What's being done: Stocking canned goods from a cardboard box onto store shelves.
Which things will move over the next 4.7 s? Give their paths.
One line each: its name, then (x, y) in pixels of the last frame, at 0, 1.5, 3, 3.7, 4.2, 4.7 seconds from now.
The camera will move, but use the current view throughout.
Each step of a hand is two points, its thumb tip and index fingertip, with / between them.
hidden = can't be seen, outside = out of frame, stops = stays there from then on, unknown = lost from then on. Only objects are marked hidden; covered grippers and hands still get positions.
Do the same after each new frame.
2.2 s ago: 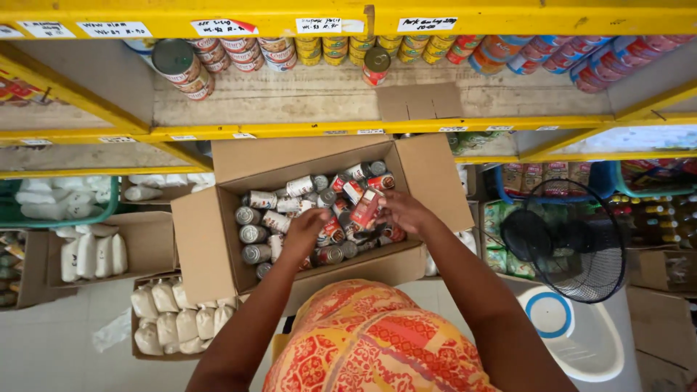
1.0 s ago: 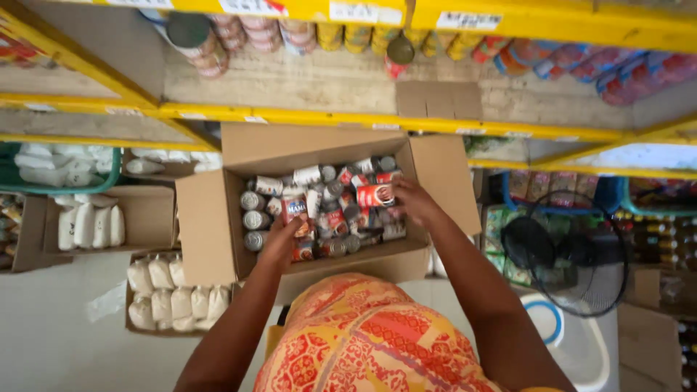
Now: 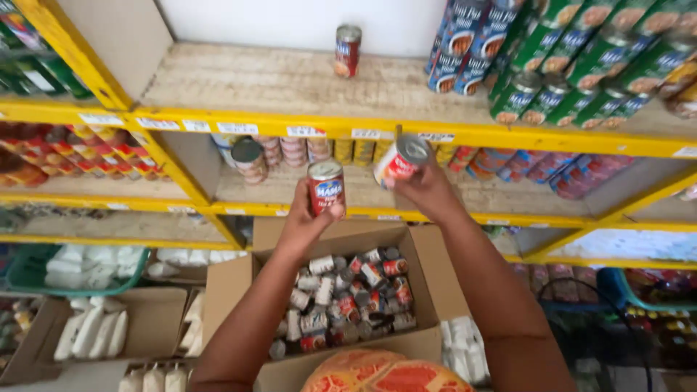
red MAMA can: (327, 188) (320, 68) stops
blue and red Uni-Pak squid can: (401, 161) (419, 62) outside stops
left hand: (336, 207)/(318, 177) (334, 86)/(301, 59) stops
right hand: (388, 182)/(394, 151) (408, 73)/(427, 38) outside outside outside outside

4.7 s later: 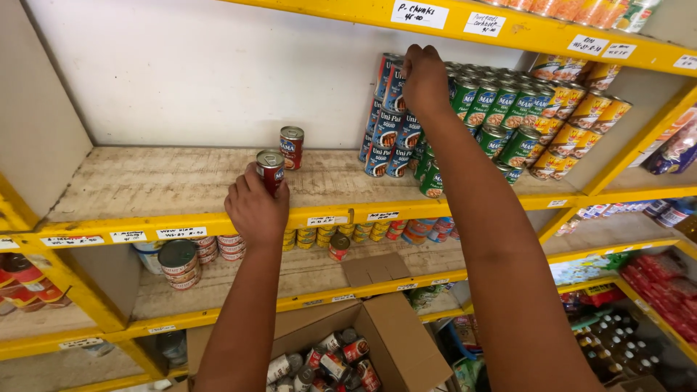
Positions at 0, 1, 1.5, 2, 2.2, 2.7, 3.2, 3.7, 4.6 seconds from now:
red MAMA can: (270, 171) (271, 170) (276, 181) hidden hidden hidden hidden hidden (287, 169)
blue and red Uni-Pak squid can: (396, 85) (396, 86) hidden hidden hidden hidden hidden hidden (428, 80)
blue and red Uni-Pak squid can: hidden hidden hidden outside outside outside outside (288, 389) (420, 171)
blue and red Uni-Pak squid can: (355, 350) (355, 350) (355, 350) (355, 350) (355, 350) (345, 350) (334, 352) (324, 351) (430, 164)
right hand: (414, 70)/(409, 67) (411, 72)/(409, 68) (398, 123)/(403, 118) (360, 331)/(357, 331) (353, 336)/(351, 334) (348, 340)/(348, 333) (331, 357)/(330, 358) (330, 360)/(330, 344) (412, 182)/(432, 160)

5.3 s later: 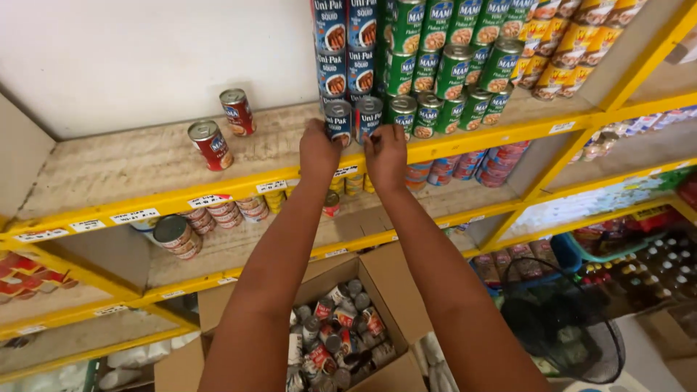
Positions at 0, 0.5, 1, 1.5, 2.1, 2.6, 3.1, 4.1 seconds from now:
blue and red Uni-Pak squid can: (368, 118) (371, 115) hidden hidden hidden hidden hidden (357, 129)
blue and red Uni-Pak squid can: (323, 358) (323, 358) (323, 358) (323, 358) (314, 356) (298, 366) (303, 348) (325, 295)
blue and red Uni-Pak squid can: (372, 321) (372, 321) (372, 321) (372, 321) (372, 321) hidden hidden (354, 281)
right hand: (366, 139)/(375, 136) (371, 138)/(378, 136) (367, 157)/(373, 158) (386, 190)/(388, 193) (338, 357)/(348, 338) (345, 331)/(342, 315) (355, 324)/(356, 311) (343, 300)/(347, 267)

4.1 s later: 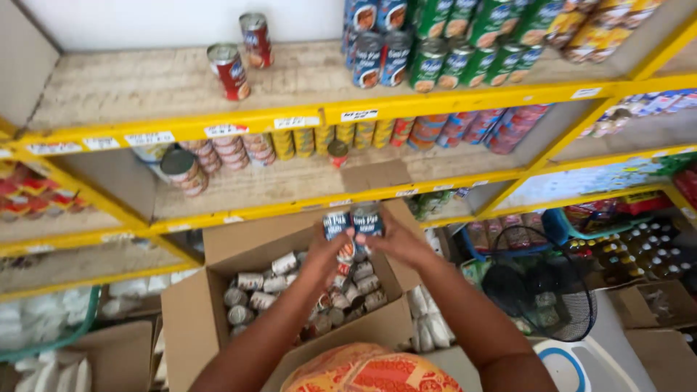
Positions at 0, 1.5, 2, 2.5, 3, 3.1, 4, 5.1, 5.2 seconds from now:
blue and red Uni-Pak squid can: (339, 234) outside outside (366, 4) hidden hidden hidden hidden hidden
blue and red Uni-Pak squid can: (367, 223) outside (400, 2) (399, 7) hidden hidden hidden hidden hidden
blue and red Uni-Pak squid can: hidden hidden hidden hidden hidden hidden (326, 277) (350, 279) (349, 275)
left hand: (348, 231)/(335, 217) (377, 28)/outside (376, 48)/(348, 25) (375, 52)/(349, 35) (366, 90)/(330, 70) (354, 127)/(329, 105) (304, 325)/(302, 323) (328, 312)/(321, 272) (328, 309)/(316, 267)
right hand: (358, 239)/(362, 209) (387, 21)/outside (387, 42)/outside (388, 52)/(414, 16) (399, 79)/(415, 60) unknown

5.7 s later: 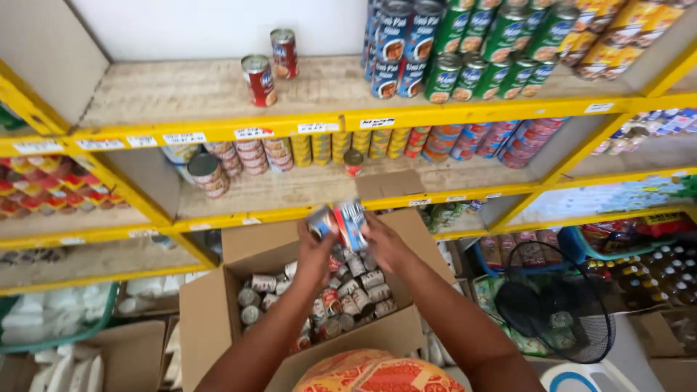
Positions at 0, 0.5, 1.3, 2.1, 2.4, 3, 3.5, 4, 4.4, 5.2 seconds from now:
blue and red Uni-Pak squid can: (322, 225) (327, 85) (339, 75) (340, 71) (333, 52) outside outside outside outside outside
blue and red Uni-Pak squid can: (352, 224) (359, 95) (367, 85) (367, 83) (389, 68) outside outside outside outside outside
left hand: (337, 229)/(321, 216) (337, 91)/(325, 81) (347, 85)/(332, 60) (347, 81)/(329, 61) (344, 58)/(325, 39) outside outside (403, 18)/outside (397, 18)/outside (389, 35)/(361, 1)
right hand: (362, 229)/(350, 214) (356, 114)/(370, 88) (353, 101)/(379, 80) (355, 102)/(376, 81) (372, 84)/(397, 63) outside outside (411, 11)/outside (412, 18)/(430, 6) (414, 39)/(444, 17)

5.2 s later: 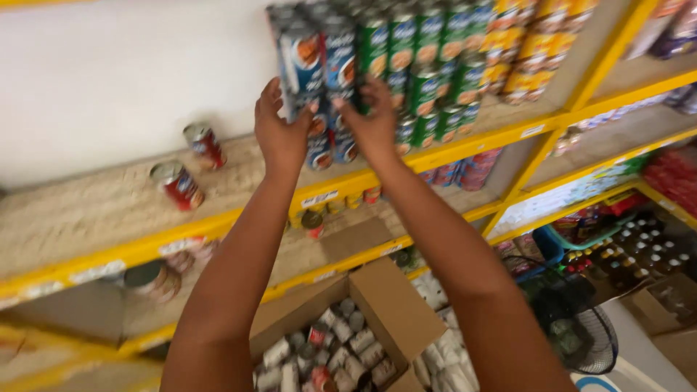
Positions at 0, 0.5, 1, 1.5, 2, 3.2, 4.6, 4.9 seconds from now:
blue and red Uni-Pak squid can: hidden outside outside outside outside (243, 325) (287, 165) (286, 156)
red MAMA can: hidden hidden (367, 385) (363, 385) hidden (351, 363) (362, 373) (357, 316)
left hand: (313, 108)/(277, 81) (275, 336)/(274, 333) outside outside outside (235, 335)/(253, 300) (289, 173)/(268, 158) (288, 210)/(278, 197)
right hand: (340, 105)/(365, 80) (369, 306)/(368, 302) (371, 370)/(370, 365) (368, 378)/(368, 371) outside/(350, 383) (359, 359)/(354, 356) (368, 371)/(365, 368) (365, 319)/(362, 308)

